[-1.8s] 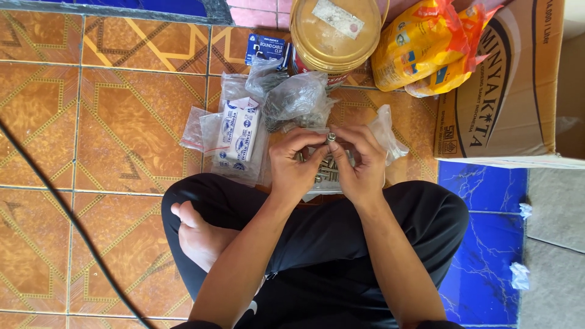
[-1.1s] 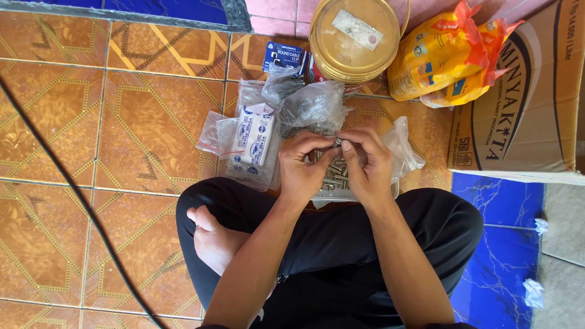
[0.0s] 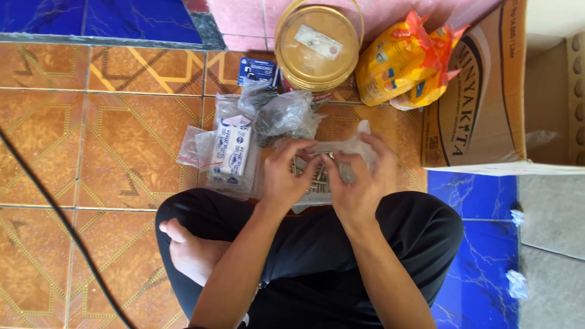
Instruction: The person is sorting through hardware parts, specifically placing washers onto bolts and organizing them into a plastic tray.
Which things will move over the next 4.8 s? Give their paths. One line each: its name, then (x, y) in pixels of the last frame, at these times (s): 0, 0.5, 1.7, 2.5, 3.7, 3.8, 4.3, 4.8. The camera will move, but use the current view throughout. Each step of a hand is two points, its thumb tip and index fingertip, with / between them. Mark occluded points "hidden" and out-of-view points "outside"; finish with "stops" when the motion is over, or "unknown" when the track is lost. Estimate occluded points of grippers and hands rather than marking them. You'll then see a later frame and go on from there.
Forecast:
small translucent plastic bag: (356, 146) (344, 149) (339, 161) (341, 156) (357, 149) (357, 149) (349, 153) (348, 152)
metal bolt with washer: (330, 156) (304, 169) (354, 149) hidden hidden hidden hidden hidden
left hand: (319, 156)/(317, 142) (310, 142)/(318, 134) (330, 169)/(334, 147) (325, 159)/(335, 138) (298, 133)/(303, 126) stops
right hand: (324, 149)/(336, 156) (300, 171)/(306, 170) (359, 141)/(368, 145) (296, 211)/(311, 217) (312, 160)/(315, 153) (314, 163)/(315, 154) (301, 178)/(302, 170) (302, 177)/(301, 166)

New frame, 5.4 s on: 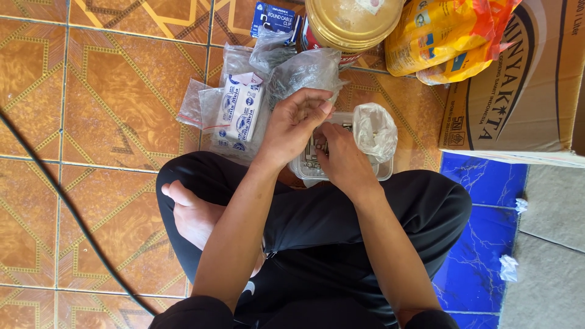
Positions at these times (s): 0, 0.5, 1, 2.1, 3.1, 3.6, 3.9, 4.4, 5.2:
small translucent plastic bag: (375, 132) (409, 123) (410, 121) (384, 131) (408, 123) (411, 123) (389, 126) (382, 129) (413, 126)
long metal bolt: hidden (342, 114) (339, 122) (328, 108) (334, 118) (325, 108) (327, 96) (325, 94) (337, 105)
small metal ring washer: hidden hidden hidden (328, 108) (334, 118) (324, 108) (311, 96) (314, 96) (321, 104)
left hand: (330, 107)/(331, 95) (342, 125)/(342, 103) (342, 132)/(342, 117) (332, 114)/(329, 104) (336, 128)/(334, 113) (330, 119)/(323, 104) (314, 103)/(312, 95) (312, 102)/(314, 95) (326, 113)/(322, 102)
right hand: (321, 150)/(317, 137) (348, 119)/(355, 115) (345, 119)/(359, 114) (326, 147)/(321, 133) (346, 116)/(359, 114) (361, 112)/(363, 114) (337, 137)/(332, 135) (330, 140)/(327, 140) (359, 118)/(370, 124)

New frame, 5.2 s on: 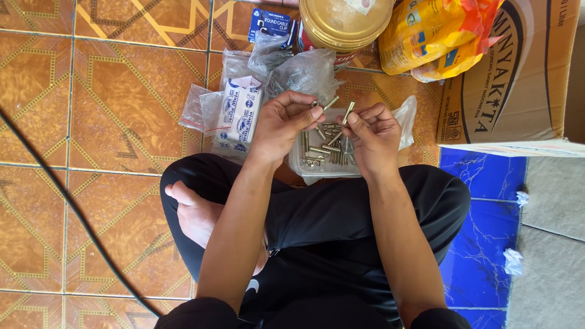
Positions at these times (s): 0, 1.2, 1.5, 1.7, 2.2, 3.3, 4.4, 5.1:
long metal bolt: (330, 103) (341, 116) (339, 115) (333, 113) (332, 113) (334, 116) (330, 119) (336, 120)
small metal ring washer: (314, 103) (327, 114) (326, 112) (325, 111) (325, 114) (326, 115) (330, 119) (336, 120)
metal anchor sleeve: (348, 112) (360, 100) (353, 102) (340, 105) (333, 112) hidden hidden hidden
left hand: (319, 111)/(315, 101) (331, 122)/(326, 110) (330, 119)/(325, 107) (328, 118)/(323, 107) (329, 121)/(324, 108) (330, 123)/(324, 110) (330, 128)/(329, 115) (332, 128)/(333, 115)
right hand: (352, 115)/(363, 121) (364, 105)/(375, 119) (355, 107)/(370, 119) (339, 108)/(363, 101) (332, 120)/(339, 105) (359, 110)/(362, 104) (345, 116)/(354, 102) (331, 116)/(342, 116)

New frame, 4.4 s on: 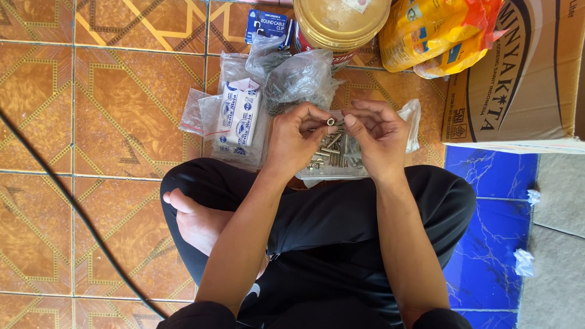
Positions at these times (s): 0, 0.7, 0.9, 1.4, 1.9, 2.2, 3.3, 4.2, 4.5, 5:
small translucent plastic bag: (409, 124) (409, 126) (408, 125) (411, 122) (397, 134) (395, 134) (405, 126) stops
long metal bolt: (331, 122) (336, 122) (335, 121) (324, 113) (319, 101) (321, 101) (340, 124) (345, 126) (346, 127) (341, 123)
small metal ring washer: (331, 122) (336, 122) (333, 119) (326, 110) (319, 101) (321, 101) (340, 124) (345, 126) (346, 127) (341, 123)
left hand: (331, 130)/(329, 118) (333, 130)/(334, 117) (331, 130)/(333, 110) (326, 117)/(323, 105) (321, 113)/(316, 101) (321, 114)/(317, 102) (333, 127)/(336, 120) (337, 126)/(339, 121) (337, 127)/(341, 121) (333, 126)/(335, 119)
right hand: (345, 118)/(354, 103) (330, 119)/(342, 120) (331, 116)/(340, 119) (361, 111)/(356, 107) (318, 154)/(316, 151) (318, 163)/(315, 156) (334, 124)/(341, 116) (332, 127)/(347, 121) (326, 131)/(351, 120) (331, 127)/(344, 116)

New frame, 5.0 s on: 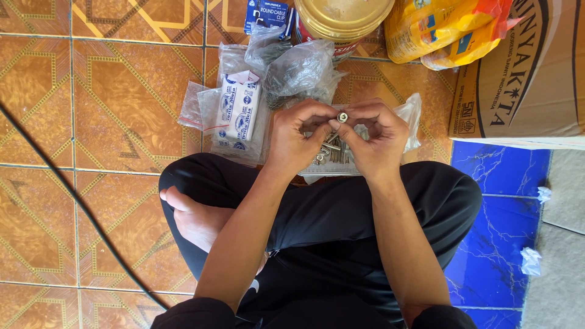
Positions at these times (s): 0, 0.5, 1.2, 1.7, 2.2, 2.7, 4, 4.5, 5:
small translucent plastic bag: (410, 121) (409, 121) (409, 122) (406, 122) (408, 123) (407, 123) (403, 122) (359, 134) (355, 140)
long metal bolt: (342, 117) (342, 117) (341, 116) (340, 115) (337, 117) (337, 119) (389, 125) (332, 166) (379, 138)
left hand: (334, 121)/(336, 114) (334, 121)/(338, 115) (334, 120)/(336, 113) (332, 120)/(335, 111) (333, 121)/(333, 113) (334, 123)/(331, 116) (351, 132)/(343, 125) (341, 132)/(346, 129) (352, 136)/(357, 130)
right hand: (332, 121)/(346, 110) (327, 125)/(349, 96) (333, 120)/(347, 112) (331, 119)/(345, 99) (341, 118)/(339, 106) (332, 121)/(341, 113) (376, 115)/(393, 123) (326, 158)/(334, 163) (380, 136)/(390, 128)

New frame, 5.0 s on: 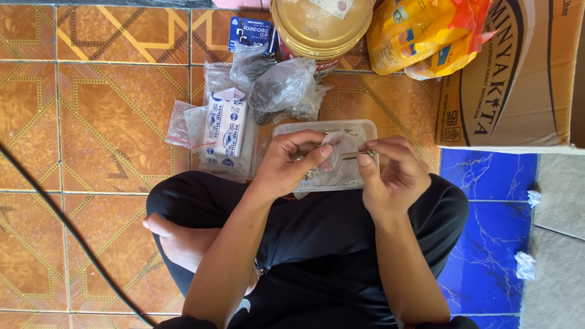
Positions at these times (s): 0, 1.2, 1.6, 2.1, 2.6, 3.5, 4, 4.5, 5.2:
small translucent plastic bag: (335, 155) (336, 147) (361, 136) (346, 132) (347, 128) (357, 113) (361, 111) (359, 127) (360, 122)
long metal bolt: (357, 154) (351, 144) hidden hidden hidden hidden hidden hidden hidden
metal bolt: hidden hidden hidden hidden hidden hidden (312, 140) (294, 133) (289, 137)
left hand: (332, 152)/(337, 146) (328, 155)/(338, 131) (314, 137)/(345, 132) (275, 116)/(295, 123) (284, 118)/(297, 125) (296, 123)/(299, 124) (307, 141)/(305, 122) (295, 127)/(291, 113) (278, 118)/(283, 106)
right hand: (358, 153)/(368, 143) (342, 141)/(355, 141) (306, 202)/(336, 209) (313, 175)/(323, 151) (314, 171)/(322, 144) (319, 170)/(329, 134) (311, 156)/(334, 121) (308, 174)/(310, 161) (320, 161)/(321, 146)

